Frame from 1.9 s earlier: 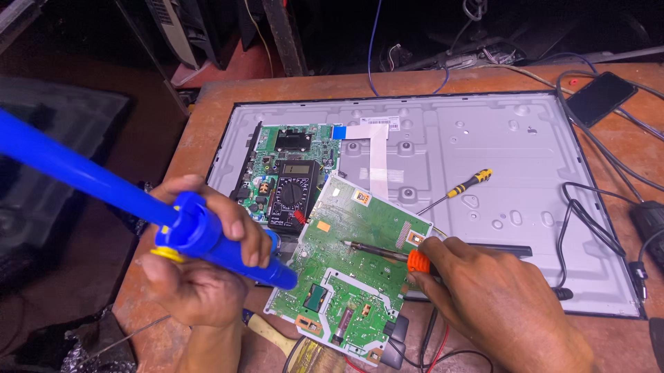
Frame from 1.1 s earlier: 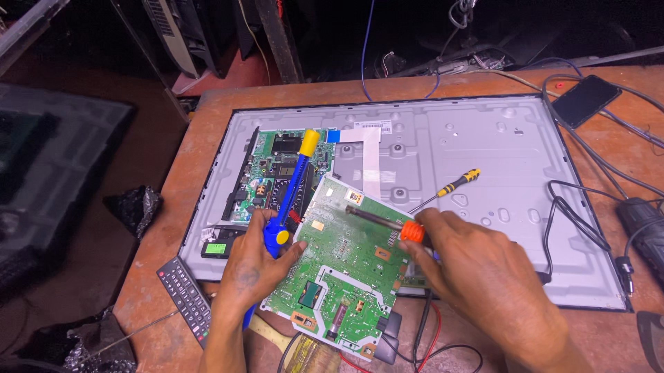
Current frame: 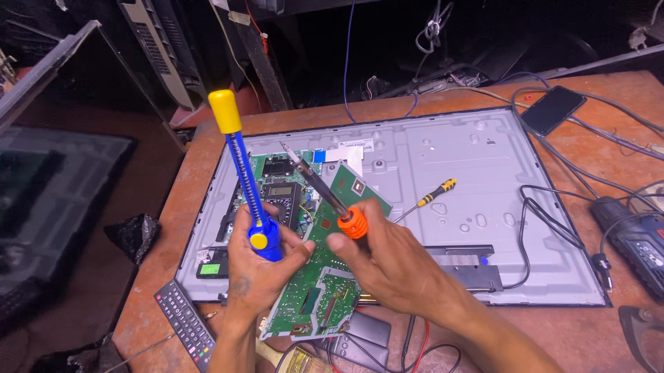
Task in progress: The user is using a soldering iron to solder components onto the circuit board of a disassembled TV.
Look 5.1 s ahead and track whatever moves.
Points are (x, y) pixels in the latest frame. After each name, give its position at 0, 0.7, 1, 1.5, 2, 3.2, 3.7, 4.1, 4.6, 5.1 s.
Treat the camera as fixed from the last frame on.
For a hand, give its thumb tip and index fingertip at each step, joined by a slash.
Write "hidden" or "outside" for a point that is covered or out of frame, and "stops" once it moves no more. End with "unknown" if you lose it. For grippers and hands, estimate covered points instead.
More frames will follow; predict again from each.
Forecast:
soldering iron with orange collar: (352, 222) (367, 240) (400, 236) (425, 226) (438, 228) (439, 242) (475, 245) (488, 251) (493, 259) (498, 266)
loose green circuit board: (326, 254) (337, 266) (360, 254) (373, 247) (382, 244) (386, 244) (399, 245) stops
blue and yellow desoldering pump: (262, 234) (300, 234) (313, 236) (301, 251) (307, 254) (320, 267) stops
left hand: (313, 244)/(277, 215) (346, 249)/(314, 217) (344, 242)/(328, 220) (315, 252)/(298, 240) (327, 259)/(303, 230) (395, 256)/(392, 238) (416, 254)/(416, 240) (435, 259)/(425, 242) stops
right hand: (333, 236)/(351, 230) (344, 283)/(355, 251) (367, 275)/(377, 246) (395, 253)/(402, 234) (407, 252)/(418, 233) (427, 260)/(438, 250) (449, 255)/(452, 241) (454, 257)/(457, 244) (452, 261)/(470, 255) (455, 264)/(475, 263)

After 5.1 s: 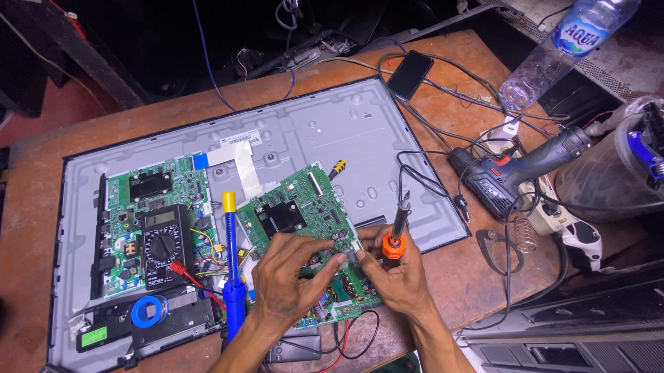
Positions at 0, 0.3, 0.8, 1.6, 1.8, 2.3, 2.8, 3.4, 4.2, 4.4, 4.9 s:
left hand: (343, 255)/(331, 245) (341, 255)/(332, 247) (341, 257)/(334, 252) (338, 262)/(320, 243) (336, 270)/(307, 235) (332, 257)/(322, 244) (328, 252)/(325, 245) (333, 255)/(328, 246) (331, 255)/(323, 249) (330, 256)/(326, 250) (319, 261)/(314, 252)

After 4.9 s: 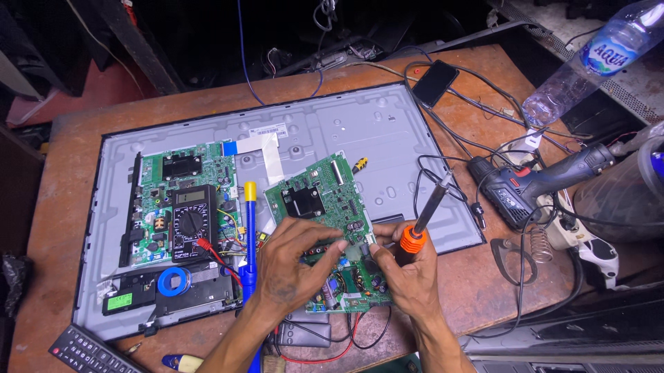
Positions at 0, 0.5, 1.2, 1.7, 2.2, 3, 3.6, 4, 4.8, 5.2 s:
soldering iron with orange collar: (413, 238) (387, 257) (307, 270) (305, 257) (301, 261) (314, 262) (322, 265) (325, 270) (327, 267) (329, 258)
loose green circuit board: (328, 233) (311, 247) (259, 273) (249, 241) (246, 240) (246, 240) (249, 241) (253, 242) stops
left hand: (345, 243)/(341, 235) (323, 278)/(316, 255) (265, 306)/(240, 262) (202, 262)/(210, 236) (208, 253)/(206, 227) (215, 261)/(213, 234) (225, 265)/(221, 236) (228, 269)/(227, 239) stops
right hand: (374, 248)/(393, 241) (344, 267)/(367, 261) (280, 286)/(288, 285) (290, 274)/(299, 267) (298, 273)/(308, 255) (310, 276)/(316, 261) (321, 283)/(323, 260) (322, 286)/(324, 266) (322, 280)/(326, 271) (324, 274)/(327, 256)

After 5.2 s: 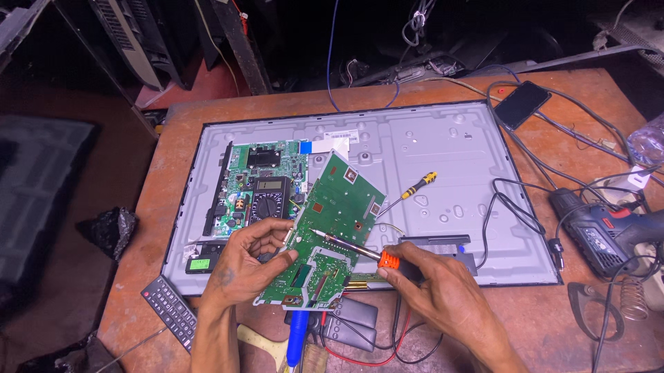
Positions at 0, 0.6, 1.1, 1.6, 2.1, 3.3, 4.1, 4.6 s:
soldering iron with orange collar: (389, 260) (385, 261) (385, 257) (388, 248) (377, 270) (393, 271) (395, 278) (391, 278)
right hand: (383, 274)/(387, 259) (379, 272)/(382, 264) (381, 267)/(381, 258) (385, 260)/(384, 250) (375, 279)/(371, 271) (390, 282)/(393, 261) (390, 288)/(396, 268) (387, 289)/(392, 266)

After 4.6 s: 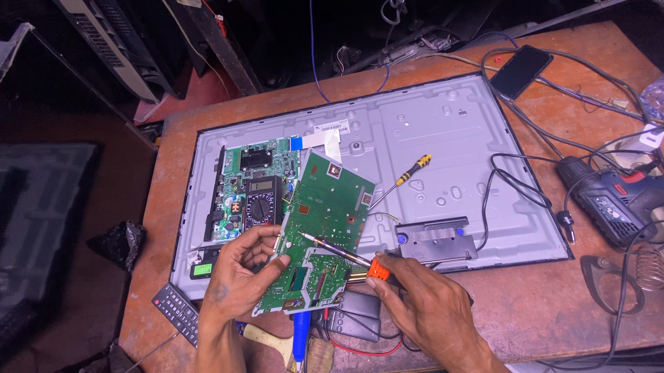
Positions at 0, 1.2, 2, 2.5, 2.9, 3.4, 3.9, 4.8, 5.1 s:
soldering iron with orange collar: (378, 270) (413, 268) (431, 267) (429, 277) (440, 282) (437, 281) (430, 277) (444, 283) (444, 283)
loose green circuit board: (315, 234) (336, 238) (382, 232) (375, 252) (380, 258) (380, 251) (378, 247) (388, 254) (387, 254)
left hand: (287, 258)/(286, 232) (325, 274)/(320, 235) (386, 290)/(375, 233) (400, 315)/(383, 282) (414, 326)/(395, 290) (411, 323)/(391, 289) (401, 316)/(379, 273) (420, 328)/(398, 287) (417, 331)/(396, 291)
right hand: (374, 282)/(379, 258) (406, 282)/(411, 258) (427, 276)/(429, 259) (430, 284)/(430, 270) (444, 292)/(443, 274) (440, 290)/(439, 273) (431, 285)/(428, 269) (446, 291)/(443, 275) (445, 292)/(443, 275)

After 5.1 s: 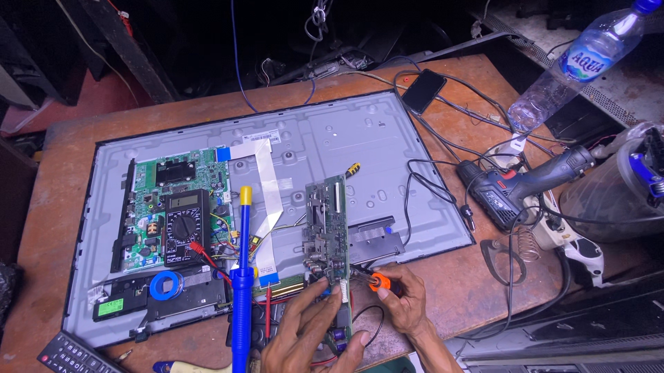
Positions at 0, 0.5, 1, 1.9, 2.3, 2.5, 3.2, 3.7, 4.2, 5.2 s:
soldering iron with orange collar: (380, 282) (380, 283) (387, 277) (400, 263) (395, 248) (396, 245) (395, 245) (393, 248) (388, 255) (293, 296)
loose green circuit board: (329, 259) (328, 259) (321, 259) (334, 256) (327, 248) (328, 247) (327, 247) (327, 248) (325, 255) (251, 284)
left hand: (363, 330)/(340, 293) (352, 329)/(332, 290) (340, 324)/(320, 284) (390, 344)/(366, 289) (380, 323)/(370, 281) (379, 327)/(374, 288) (378, 336)/(369, 300) (372, 325)/(362, 291) (367, 323)/(352, 289) (254, 334)/(236, 271)
right hand: (381, 289)/(378, 274) (380, 289)/(377, 274) (389, 286)/(387, 270) (380, 272)/(382, 264) (377, 257)/(376, 247) (379, 254)/(378, 244) (378, 252)/(377, 244) (376, 256)/(374, 246) (369, 265)/(367, 251) (271, 314)/(259, 286)

